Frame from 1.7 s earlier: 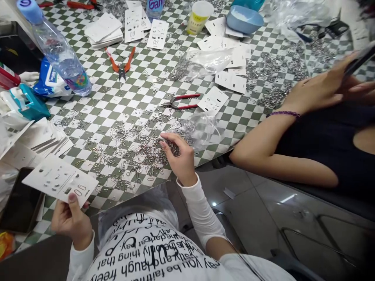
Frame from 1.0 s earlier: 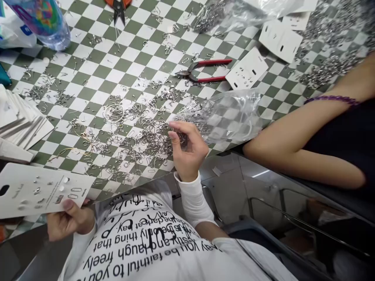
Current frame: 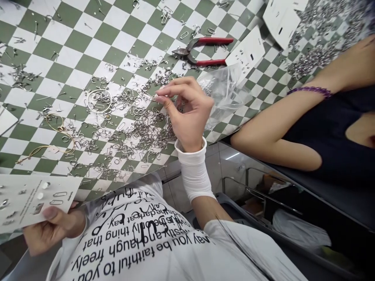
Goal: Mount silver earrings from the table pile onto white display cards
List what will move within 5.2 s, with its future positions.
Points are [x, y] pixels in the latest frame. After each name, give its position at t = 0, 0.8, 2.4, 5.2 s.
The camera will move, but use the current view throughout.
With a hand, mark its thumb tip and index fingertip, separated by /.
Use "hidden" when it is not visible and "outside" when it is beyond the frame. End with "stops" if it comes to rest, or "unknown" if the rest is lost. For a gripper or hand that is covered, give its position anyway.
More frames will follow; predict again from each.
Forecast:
white display card filled with earrings: [34, 201] [112, 146] [102, 149] [54, 210]
small silver stud earring: [155, 97] [136, 139] hidden hidden
left hand: [43, 207]/[59, 206] [114, 173]/[118, 177] [127, 175]/[124, 159] [68, 202]/[43, 191]
right hand: [156, 96]/[157, 94] [133, 139]/[134, 134] [127, 157]/[129, 155] [118, 179]/[115, 179]

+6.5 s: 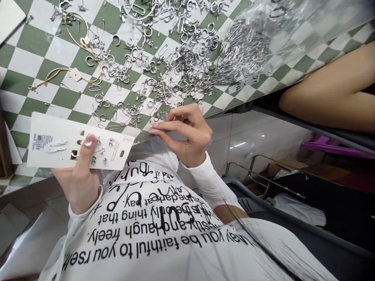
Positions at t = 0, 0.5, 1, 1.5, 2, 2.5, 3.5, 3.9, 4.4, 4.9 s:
white display card filled with earrings: [80, 144] [90, 136] [92, 135] [94, 136] [91, 137] [92, 136] [93, 135] [95, 134] [98, 137] [82, 138]
tiny silver earring back: hidden hidden [147, 122] [128, 132] [112, 135] [116, 135] [113, 135] [116, 136] hidden hidden
left hand: [96, 136]/[62, 122] [106, 130]/[75, 117] [111, 128]/[90, 119] [112, 130]/[97, 124] [113, 133]/[104, 127] [113, 132]/[106, 125] [114, 134]/[103, 125] [114, 134]/[108, 127] [116, 134]/[106, 125] [103, 129]/[78, 121]
right hand: [153, 128]/[155, 126] [153, 126]/[153, 124] [150, 122]/[151, 122] [131, 131]/[135, 132] [113, 138]/[117, 134] [119, 134]/[122, 132] [121, 134]/[121, 138] [126, 132]/[122, 142] [137, 127]/[131, 128] [160, 110]/[159, 109]

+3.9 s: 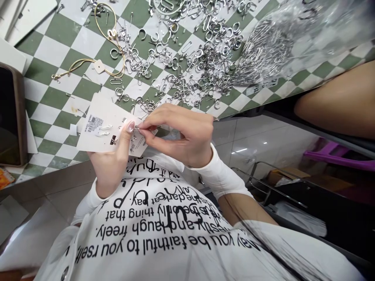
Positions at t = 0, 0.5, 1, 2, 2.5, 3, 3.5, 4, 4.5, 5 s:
white display card filled with earrings: [115, 126] [116, 129] [102, 129] [92, 132] [97, 132] [102, 133] [122, 141] [127, 143] [142, 145] [125, 140]
tiny silver earring back: hidden hidden hidden hidden [199, 83] [209, 85] [175, 111] [164, 113] [157, 113] [157, 111]
left hand: [132, 127]/[126, 120] [135, 127]/[125, 117] [124, 121]/[99, 111] [113, 120]/[89, 112] [116, 119]/[97, 114] [131, 110]/[108, 93] [130, 128]/[132, 117] [134, 130]/[140, 119] [147, 131]/[151, 107] [137, 125]/[137, 113]
right hand: [147, 125]/[143, 135] [159, 120]/[154, 120] [180, 106]/[180, 104] [170, 86]/[176, 89] [197, 82]/[202, 86] [219, 83]/[223, 93] [186, 117]/[214, 120] [182, 115]/[203, 129] [163, 120]/[194, 145] [162, 116]/[177, 121]

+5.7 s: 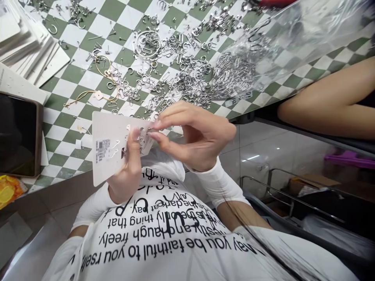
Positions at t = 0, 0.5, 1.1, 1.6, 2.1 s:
white display card filled with earrings: [119, 144] [125, 142] [128, 142] [150, 138] [162, 76]
left hand: [135, 138]/[134, 127] [139, 142]/[138, 128] [140, 141]/[124, 124] [154, 136]/[180, 109] [150, 114]/[136, 86]
right hand: [150, 131]/[153, 133] [157, 130]/[158, 137] [160, 128]/[154, 136] [196, 123]/[179, 143] [179, 127]/[178, 130]

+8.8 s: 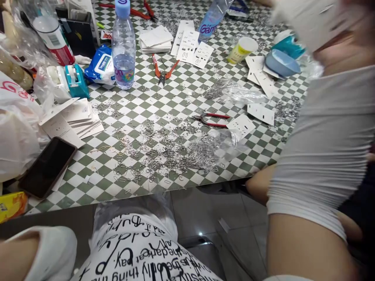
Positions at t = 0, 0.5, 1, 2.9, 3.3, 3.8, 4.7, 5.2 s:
white display card filled with earrings: hidden [142, 120] [149, 134] [201, 55] stops
mostly empty white display card: hidden [127, 155] [90, 153] [97, 155] [86, 144] [117, 171] [113, 157] [119, 147]
mostly empty white display card: hidden [106, 138] [74, 157] stops
mostly empty white display card: hidden [108, 116] [72, 127] stops
small silver earring: hidden hidden hidden hidden hidden hidden [150, 121] [157, 116]

